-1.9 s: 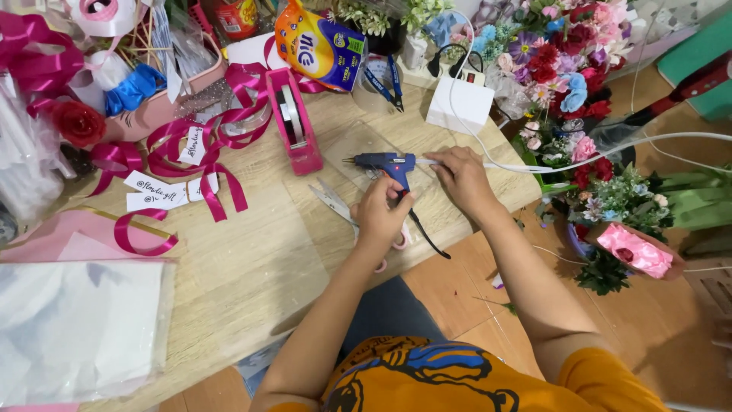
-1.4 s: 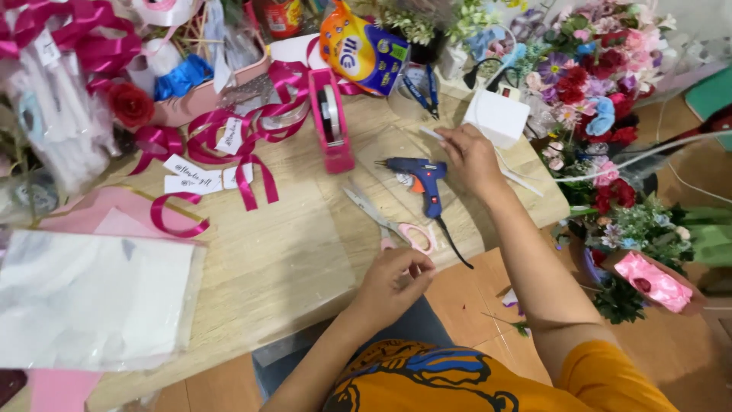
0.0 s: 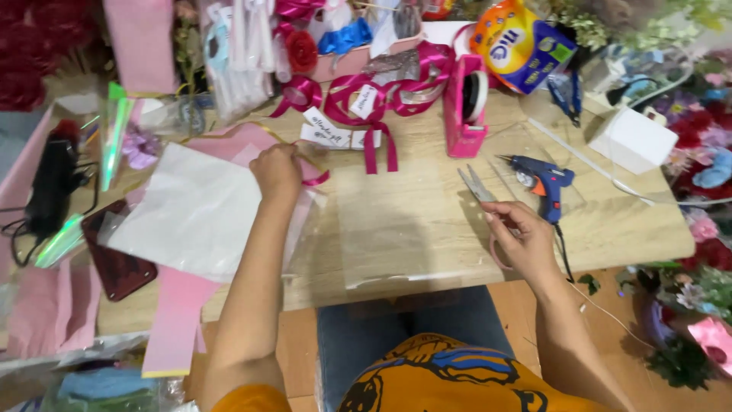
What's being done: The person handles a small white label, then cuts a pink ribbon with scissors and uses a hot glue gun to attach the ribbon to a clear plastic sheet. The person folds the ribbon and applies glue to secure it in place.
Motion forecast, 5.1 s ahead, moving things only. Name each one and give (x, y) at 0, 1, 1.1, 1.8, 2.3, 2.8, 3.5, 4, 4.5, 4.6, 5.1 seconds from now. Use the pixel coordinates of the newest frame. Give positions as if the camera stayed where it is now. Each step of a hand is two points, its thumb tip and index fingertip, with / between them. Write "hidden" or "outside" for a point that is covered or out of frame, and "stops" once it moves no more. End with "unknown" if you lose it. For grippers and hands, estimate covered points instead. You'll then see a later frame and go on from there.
blue hot glue gun: (543, 177) (563, 178) (567, 184) (518, 178) (553, 169) (582, 176) (598, 183) (595, 192) (589, 191) (592, 192) (570, 185)
short pink ribbon strip: (311, 181) (469, 230) (455, 230) (432, 233) (434, 219) (424, 179) (494, 184) (464, 243) (469, 231) (466, 188) (422, 216)
left hand: (293, 158)/(298, 152) (476, 231)/(471, 192) (455, 229)/(453, 194) (435, 229)/(437, 207) (436, 218)/(433, 217) (417, 179)/(423, 178) (489, 193)/(487, 162) (471, 228)/(469, 204) (471, 222)/(477, 198) (443, 206)/(463, 190) (425, 206)/(435, 198)
right hand: (486, 216)/(484, 209) (571, 199)/(562, 202) (577, 202)/(563, 200) (515, 190)/(522, 204) (566, 184)/(541, 187) (599, 190)/(568, 188) (617, 201)/(585, 194) (612, 206)/(581, 200) (604, 208)/(574, 201) (606, 207)/(575, 202) (578, 202)/(555, 199)

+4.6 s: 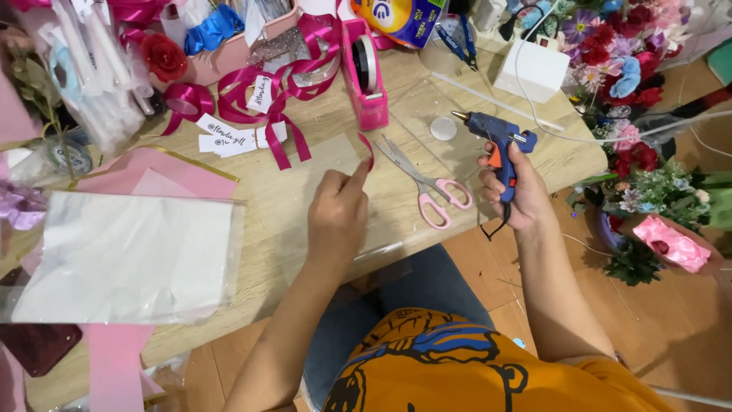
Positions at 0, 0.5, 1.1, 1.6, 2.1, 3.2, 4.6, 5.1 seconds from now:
blue hot glue gun: (499, 133) (478, 131) (409, 129) (389, 127) (376, 132) (370, 137) (402, 211) (394, 221)
short pink ribbon strip: (369, 161) (343, 199) (350, 202) (345, 198) stops
left hand: (354, 186)/(368, 164) (344, 188)/(353, 177) (361, 215)/(360, 173) (363, 216)/(358, 173) (361, 215)/(357, 174) (363, 217)/(352, 162) (358, 237)/(357, 193) (358, 238)/(355, 193)
right hand: (512, 145)/(485, 147) (487, 146)/(468, 148) (410, 142)/(417, 154) (390, 138)/(398, 150) (379, 152)/(394, 142) (376, 157)/(390, 140) (402, 223)/(413, 229) (400, 234)/(411, 232)

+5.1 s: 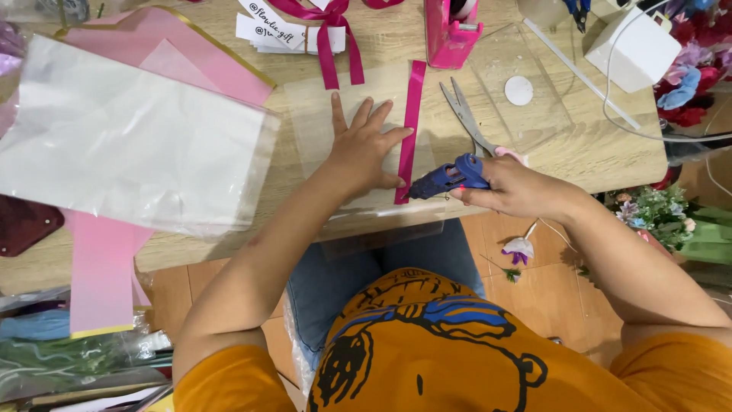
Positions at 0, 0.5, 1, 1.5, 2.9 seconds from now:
blue hot glue gun: (453, 177) (448, 179) (444, 181) (432, 198) (509, 161)
right hand: (457, 193)/(468, 194) (448, 197)/(465, 193) (447, 197)/(463, 192) (441, 219)/(444, 191) (508, 178)/(498, 186)

